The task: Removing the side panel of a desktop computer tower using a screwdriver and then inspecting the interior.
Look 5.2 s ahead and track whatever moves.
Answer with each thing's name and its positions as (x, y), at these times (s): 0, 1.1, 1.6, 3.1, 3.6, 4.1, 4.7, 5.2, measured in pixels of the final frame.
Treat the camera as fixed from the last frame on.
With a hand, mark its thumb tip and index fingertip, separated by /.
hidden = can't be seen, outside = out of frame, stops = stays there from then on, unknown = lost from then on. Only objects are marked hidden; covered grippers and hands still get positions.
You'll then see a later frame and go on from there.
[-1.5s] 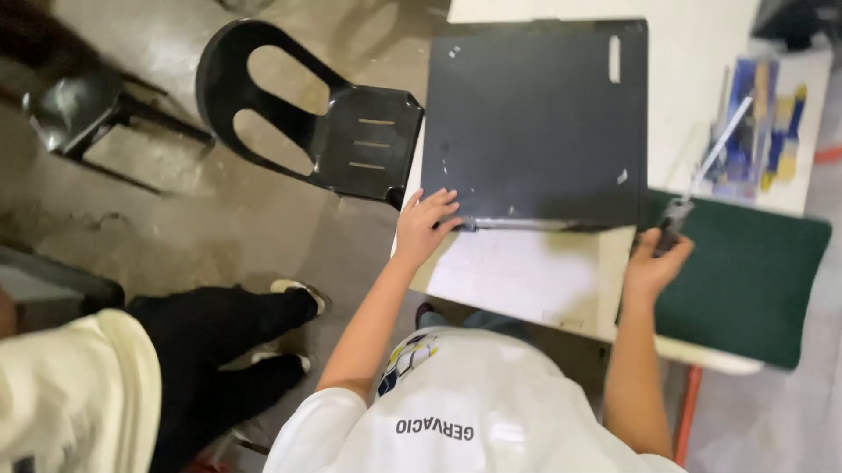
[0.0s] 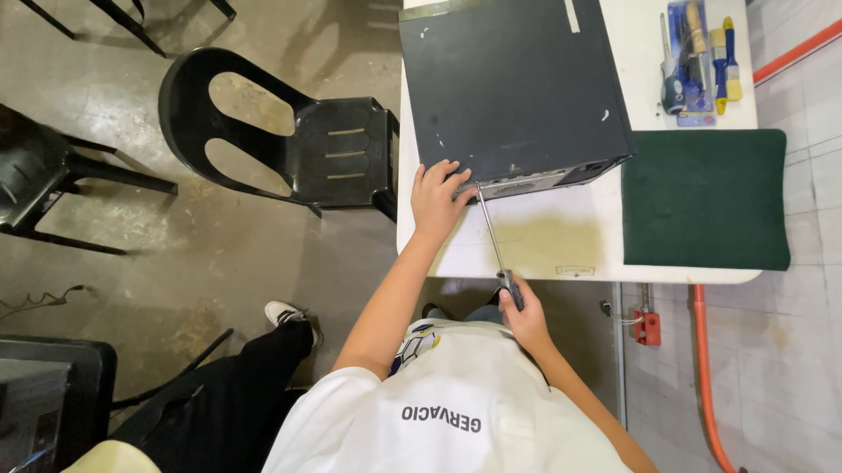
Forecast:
left hand: (475, 190)/(467, 173) (486, 208)/(459, 197) (481, 187)/(478, 192) (478, 182)/(481, 190) (475, 186)/(487, 187) (480, 187)/(490, 189) (474, 185)/(480, 192) (474, 187)/(483, 189)
right hand: (502, 290)/(502, 276) (504, 291)/(499, 284) (499, 311)/(512, 281) (519, 303)/(525, 290) (525, 298)/(539, 283) (502, 299)/(513, 287) (522, 302)/(526, 282) (508, 295)/(509, 294)

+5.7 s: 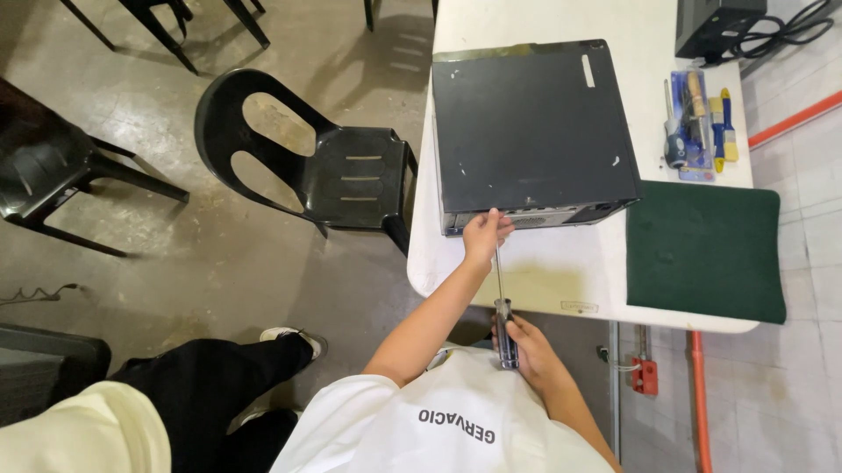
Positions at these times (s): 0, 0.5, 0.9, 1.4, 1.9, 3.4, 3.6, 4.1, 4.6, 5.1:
long screwdriver with dark handle: (501, 297) (514, 294) (527, 293) (580, 303) (680, 210) (686, 236) (694, 256) (688, 271) (697, 268) (669, 211)
small case screw: hidden hidden hidden hidden (473, 230) hidden hidden hidden (650, 109) (653, 112)
left hand: (494, 209)/(504, 216) (488, 214)/(503, 218) (486, 216)/(499, 216) (484, 213)/(498, 218) (488, 219)/(482, 223) (633, 248)/(635, 253) (678, 172)/(679, 177) (658, 100)/(662, 104) (657, 101)/(661, 98) outside
right hand: (509, 321)/(494, 317) (513, 325)/(524, 305) (536, 325)/(540, 309) (576, 335)/(594, 325) (665, 245)/(692, 233) (680, 262)/(692, 253) (689, 276)/(703, 268) (683, 289)/(698, 285) (690, 288)/(706, 283) (669, 233)/(678, 222)

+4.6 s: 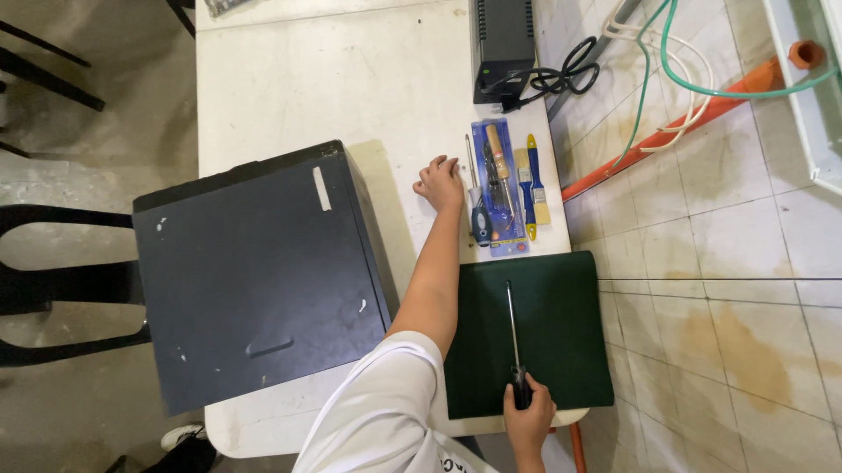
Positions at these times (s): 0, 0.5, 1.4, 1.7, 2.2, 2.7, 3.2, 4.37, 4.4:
long screwdriver with dark handle: (517, 357) (465, 312) hidden hidden hidden hidden hidden hidden hidden
black computer side panel: (258, 279) (258, 279) (259, 281) (245, 294) (236, 301) (238, 299) (236, 300) (413, 304) (433, 315)
left hand: (454, 165)/(459, 160) (335, 112)/(340, 103) (165, 297)/(140, 269) (169, 306)/(133, 279) (177, 309)/(144, 281) (223, 430)/(198, 360) (230, 401)/(222, 370) (186, 426)/(150, 414) (178, 419)/(140, 406)
right hand: (509, 386)/(527, 375) (466, 342)/(476, 324) (377, 281)/(394, 258) (338, 323)/(377, 291) (312, 348)/(344, 303) (354, 343)/(378, 319) (343, 352)/(362, 323) (510, 424)/(503, 380) (523, 435)/(520, 382)

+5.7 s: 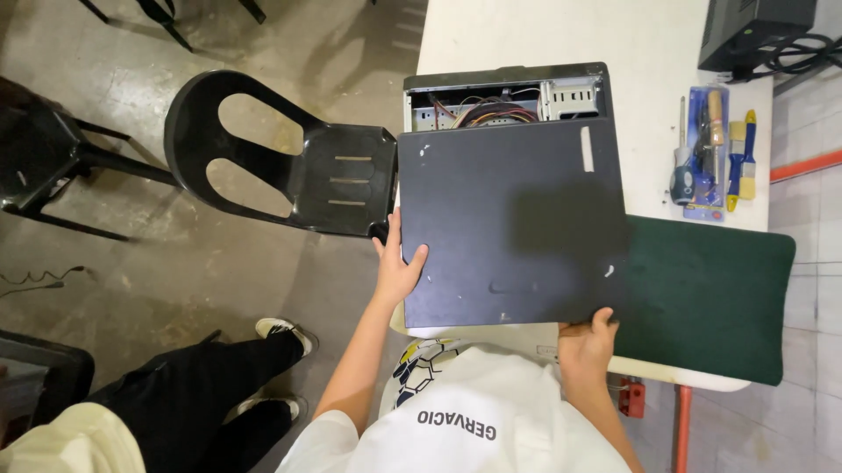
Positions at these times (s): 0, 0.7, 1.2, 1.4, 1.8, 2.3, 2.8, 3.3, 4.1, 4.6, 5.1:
black computer side panel: (512, 221) (513, 202) (512, 187) (513, 188) (511, 174) (511, 172) (520, 179) (760, 306) (667, 317) (689, 310) (689, 310)
left hand: (426, 246)/(397, 208) (429, 222)/(401, 183) (424, 210)/(399, 173) (426, 212)/(399, 172) (424, 200)/(401, 162) (431, 209)/(393, 171) (418, 251)/(379, 211) (581, 304)/(597, 278) (524, 253)/(517, 227) (529, 258)/(520, 233) (529, 263)/(524, 235)
right hand: (614, 306)/(608, 304) (610, 277)/(608, 275) (604, 261)/(599, 265) (599, 267)/(594, 271) (593, 253)/(592, 262) (588, 262)/(596, 260) (611, 288)/(619, 267) (793, 429)/(787, 388) (710, 418)/(699, 410) (756, 320)/(761, 322) (713, 193)/(734, 197)

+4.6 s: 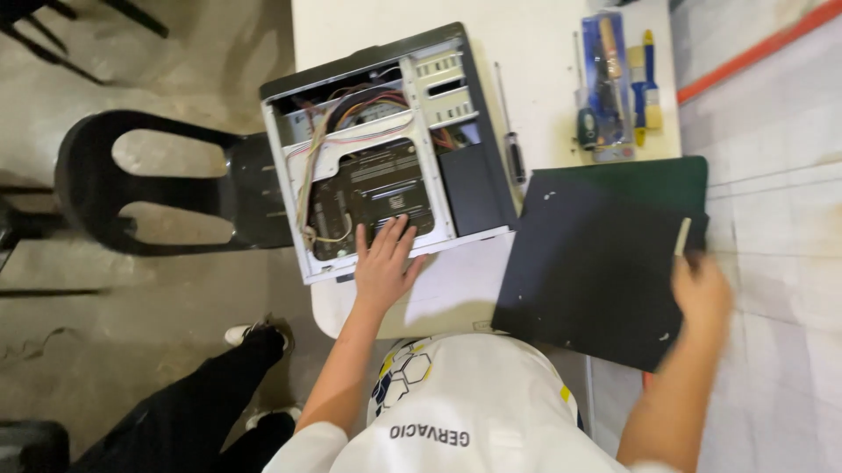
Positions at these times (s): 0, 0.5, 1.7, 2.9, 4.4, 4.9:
black computer side panel: (599, 276) (599, 276) (599, 276) (599, 276) (609, 283) (630, 269)
blue paintbrush with yellow tip: (638, 95) (642, 99) (443, 74) (671, 150) (643, 99) (643, 99)
left hand: (427, 254)/(413, 229) (430, 258)/(416, 232) (417, 252)/(410, 233) (599, 86)/(594, 89) (515, 268)/(513, 262) (506, 279)/(501, 270)
right hand: (680, 257)/(689, 256) (632, 129)/(654, 128) (456, 96)/(454, 90) (743, 191)/(726, 176) (682, 320)/(691, 328) (705, 325)/(722, 321)

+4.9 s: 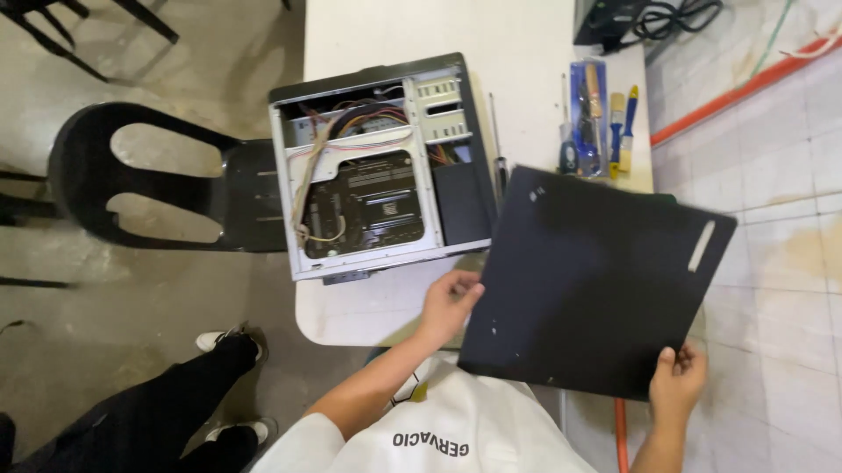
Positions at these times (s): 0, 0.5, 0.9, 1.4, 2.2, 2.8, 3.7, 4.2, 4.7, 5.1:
black computer side panel: (595, 282) (380, 222) (365, 199) (367, 192) (365, 174) (363, 169) (356, 169) (349, 170) (357, 168) (351, 163)
left hand: (481, 287)/(477, 278) (293, 235)/(295, 233) (290, 215)/(293, 211) (293, 217)/(295, 211) (294, 199)/(294, 198) (289, 202)/(288, 199) (299, 207)/(283, 184) (294, 211)/(278, 187) (291, 207)/(276, 184) (288, 206)/(275, 183)
right hand: (664, 347)/(680, 344) (507, 236)/(513, 214) (483, 210)/(491, 187) (483, 210)/(493, 188) (481, 191)/(503, 180) (484, 168)/(497, 158) (453, 144)/(455, 119) (445, 142)/(458, 113) (460, 82)/(451, 63) (470, 80)/(454, 66)

